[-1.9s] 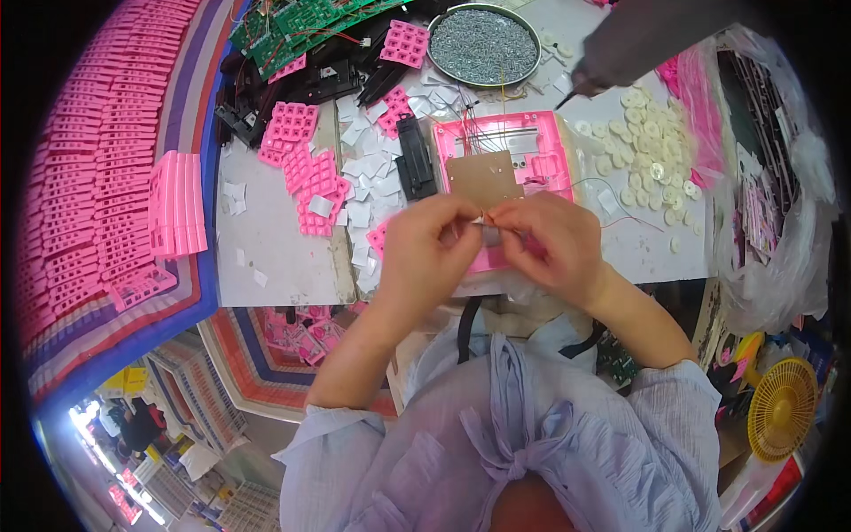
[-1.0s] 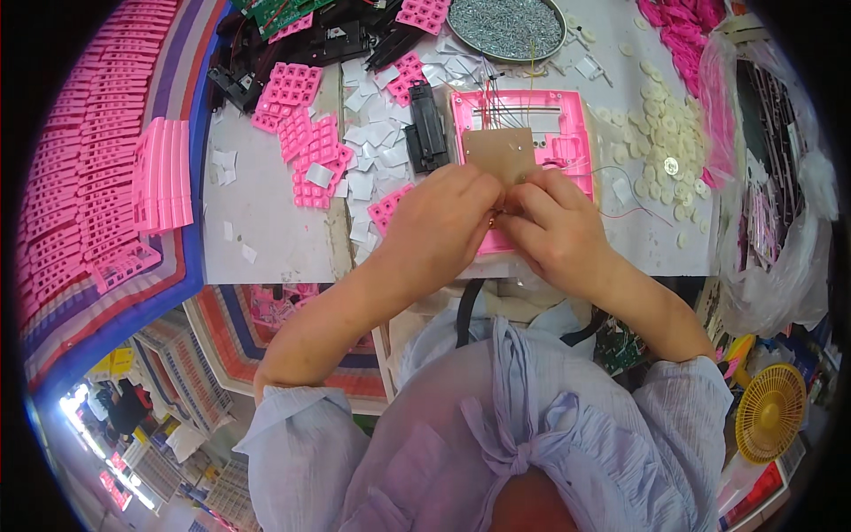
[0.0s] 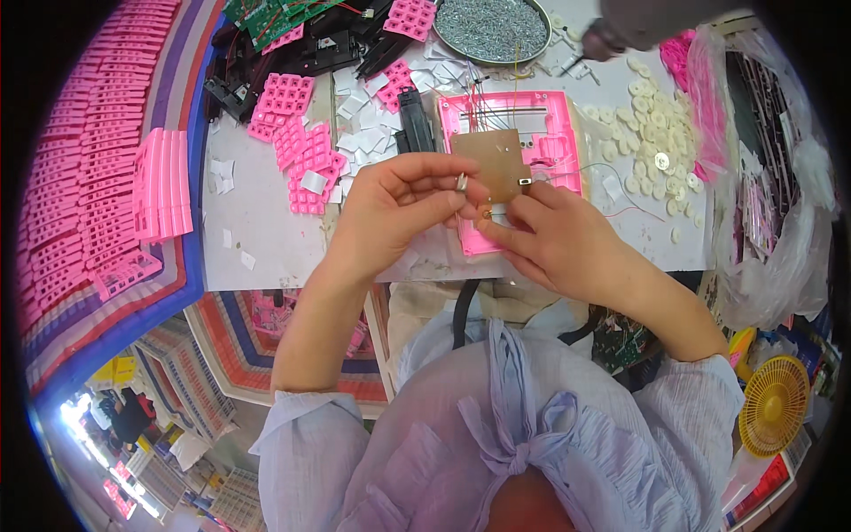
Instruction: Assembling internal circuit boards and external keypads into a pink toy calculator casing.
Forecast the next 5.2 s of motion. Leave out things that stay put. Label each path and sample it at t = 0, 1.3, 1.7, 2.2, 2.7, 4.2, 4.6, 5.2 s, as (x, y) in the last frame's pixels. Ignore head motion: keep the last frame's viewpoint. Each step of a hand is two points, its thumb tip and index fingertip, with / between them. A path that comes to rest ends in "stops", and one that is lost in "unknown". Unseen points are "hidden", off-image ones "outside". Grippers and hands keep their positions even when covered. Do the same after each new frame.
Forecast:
left hand: (460, 196)/(471, 164) (523, 255)/(533, 239) (517, 253)/(535, 238) (513, 266)/(559, 241) (497, 228)/(538, 206) (459, 116)/(442, 89) (482, 107)/(474, 91) (460, 176)/(469, 159)
right hand: (518, 254)/(489, 222) (568, 252)/(570, 238) (561, 247)/(560, 231) (581, 264)/(566, 236) (495, 131)/(498, 116) (497, 127)/(499, 119) (511, 107)/(516, 106) (438, 92)/(447, 89)

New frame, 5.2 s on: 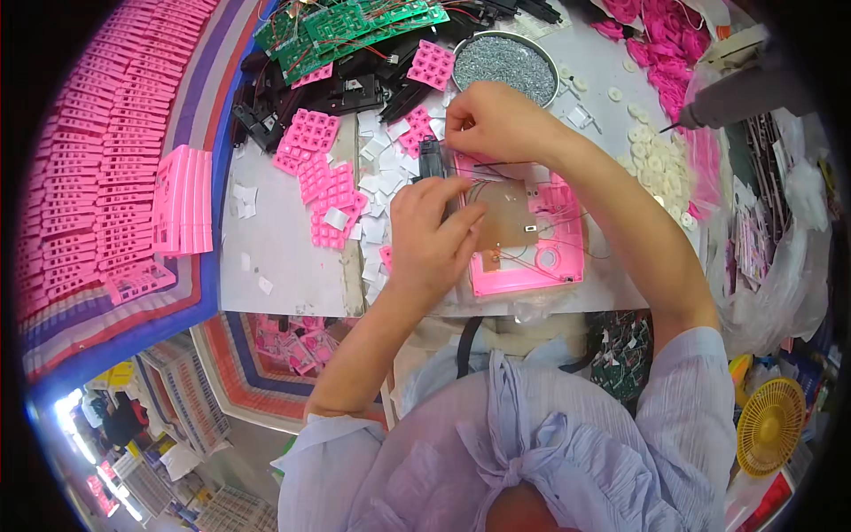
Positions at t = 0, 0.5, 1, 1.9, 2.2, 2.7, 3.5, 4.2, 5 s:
left hand: (470, 221)/(479, 206) (465, 211)/(472, 197) (517, 148)/(519, 135) (462, 142)/(455, 134) (467, 155)/(466, 143) (501, 165)/(500, 151) (500, 147)/(495, 139) (507, 171)/(508, 166) (524, 194)/(525, 186)
right hand: (453, 141)/(461, 138) (476, 155)/(464, 149) (497, 272)/(479, 250) (534, 182)/(533, 171) (537, 184)/(536, 171) (534, 191)/(537, 182) (550, 214)/(550, 208) (545, 215)/(550, 206) (552, 226)/(556, 219)

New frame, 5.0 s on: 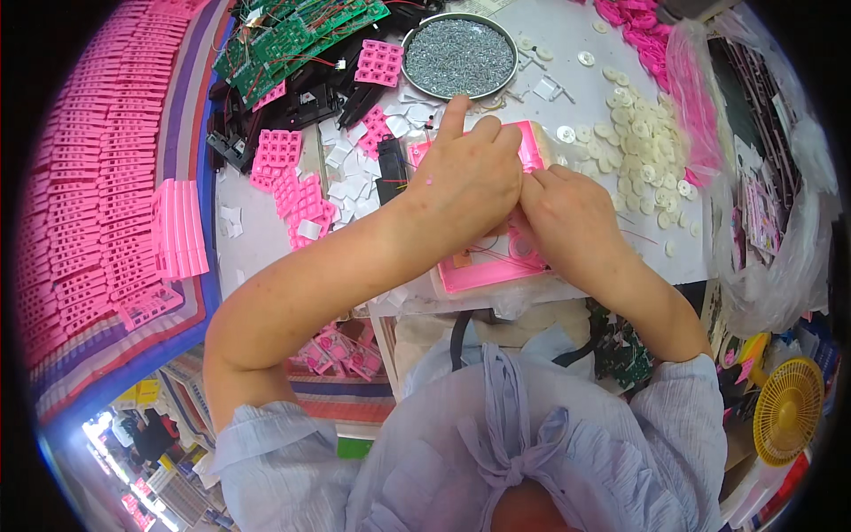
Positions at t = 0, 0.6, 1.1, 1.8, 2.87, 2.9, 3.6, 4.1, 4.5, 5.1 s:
black plastic mechanism: hidden hidden hidden hidden hidden hidden (666, 81) (484, 187) (501, 193) (494, 194)
left hand: (494, 181)/(493, 171) (490, 161)/(479, 151) (489, 157)/(478, 151) (433, 93)/(419, 88) (455, 173)/(449, 164) (453, 177)/(447, 168) (447, 187)/(446, 181) (446, 179)/(443, 172) (449, 180)/(448, 175) (464, 186)/(461, 177)
right hand: (528, 210)/(531, 202) (509, 175)/(513, 164) (527, 205)/(510, 188) (521, 196)/(506, 174) (480, 175)/(462, 133) (481, 164)/(461, 125) (673, 77)/(678, 63) (477, 221)/(466, 163) (530, 214)/(516, 151) (520, 216)/(497, 167)

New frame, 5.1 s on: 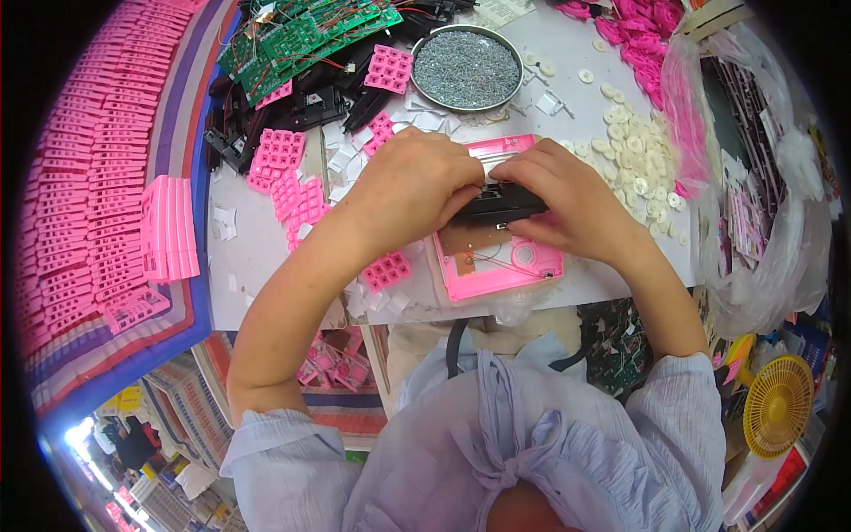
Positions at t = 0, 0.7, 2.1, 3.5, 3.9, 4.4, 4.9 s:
black plastic mechanism: (497, 203) (493, 209) (485, 211) (503, 204) (516, 197) (502, 205) (496, 209)
gray electric screwdriver: (703, 4) (703, 4) (703, 4) (593, 38) (696, 195) (680, 173) (660, 187)
left hand: (469, 194)/(466, 186) (472, 187)/(465, 187) (483, 191)/(473, 186) (491, 101)/(464, 99) (506, 223)/(498, 215) (486, 232)/(477, 190) (491, 238)/(479, 195)
right hand: (521, 225)/(503, 178) (526, 227)/(496, 189) (523, 221)/(503, 189) (630, 14)/outside (661, 223)/(616, 109) (573, 187)/(561, 117) (519, 199)/(525, 149)

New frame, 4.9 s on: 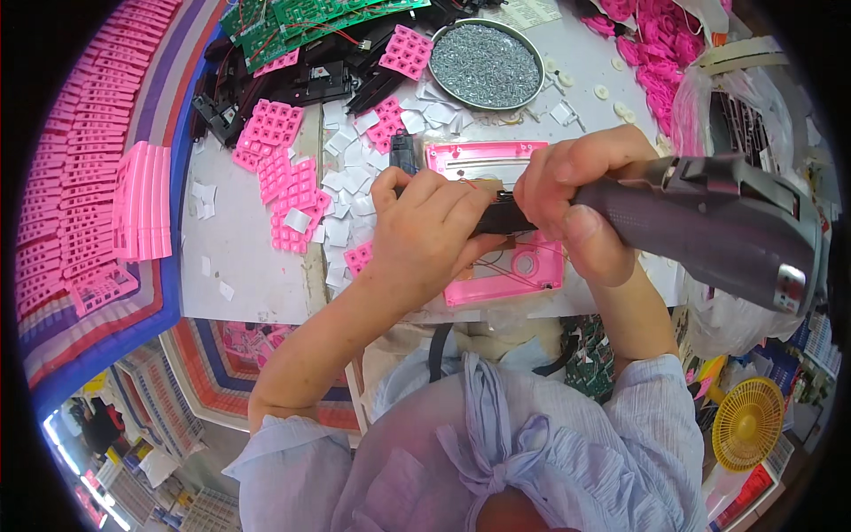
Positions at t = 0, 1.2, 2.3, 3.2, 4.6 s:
pink toy casing with brown circuit board: (497, 237) (497, 237) (497, 237) (497, 237) (284, 369)
black plastic mechanism: (504, 214) (495, 158) (523, 156) (523, 156) (257, 330)
gray electric screwdriver: (691, 223) hidden (716, 61) (786, 210) outside
left hand: (492, 243)/(489, 198) (481, 234)/(460, 159) (482, 80)/(473, 80) (523, 205)/(526, 197) (251, 349)/(239, 298)
right hand: (561, 215)/(568, 163) (510, 139)/(525, 138) (620, 51)/outside (670, 182)/(654, 96) (645, 89)/(655, 92)

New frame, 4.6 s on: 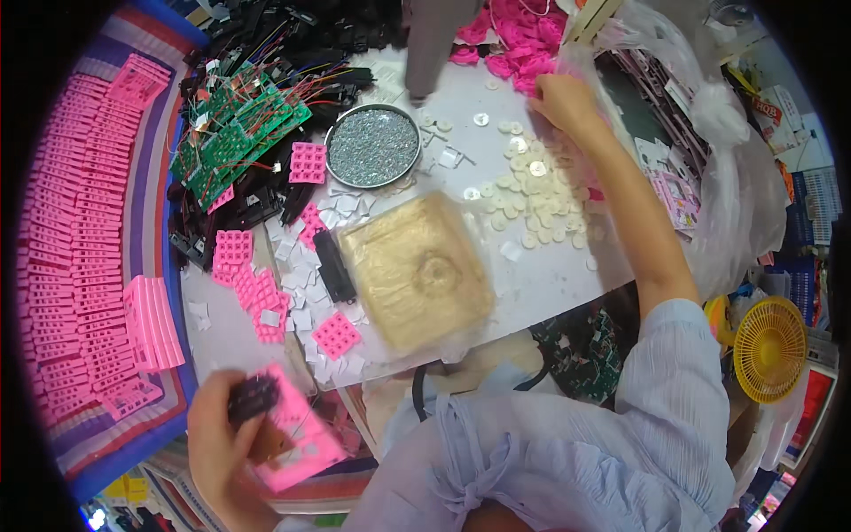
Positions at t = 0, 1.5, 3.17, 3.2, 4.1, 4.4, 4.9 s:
pink toy casing with cartoon decal: hidden (142, 306) (372, 275) (368, 281) (372, 275) (372, 279) (342, 288)
left hand: (258, 418)/(241, 380) (149, 333)/(129, 318) (332, 300)/(335, 267) (328, 303)/(330, 268) (381, 305)/(292, 252) (382, 307)/(292, 257) (265, 289)/(277, 263)
right hand: (530, 94)/(542, 92) (482, 253)/(459, 224) (420, 311)/(403, 257) (426, 293)/(413, 236) (399, 298)/(380, 249) (394, 325)/(370, 266) (415, 330)/(387, 283)

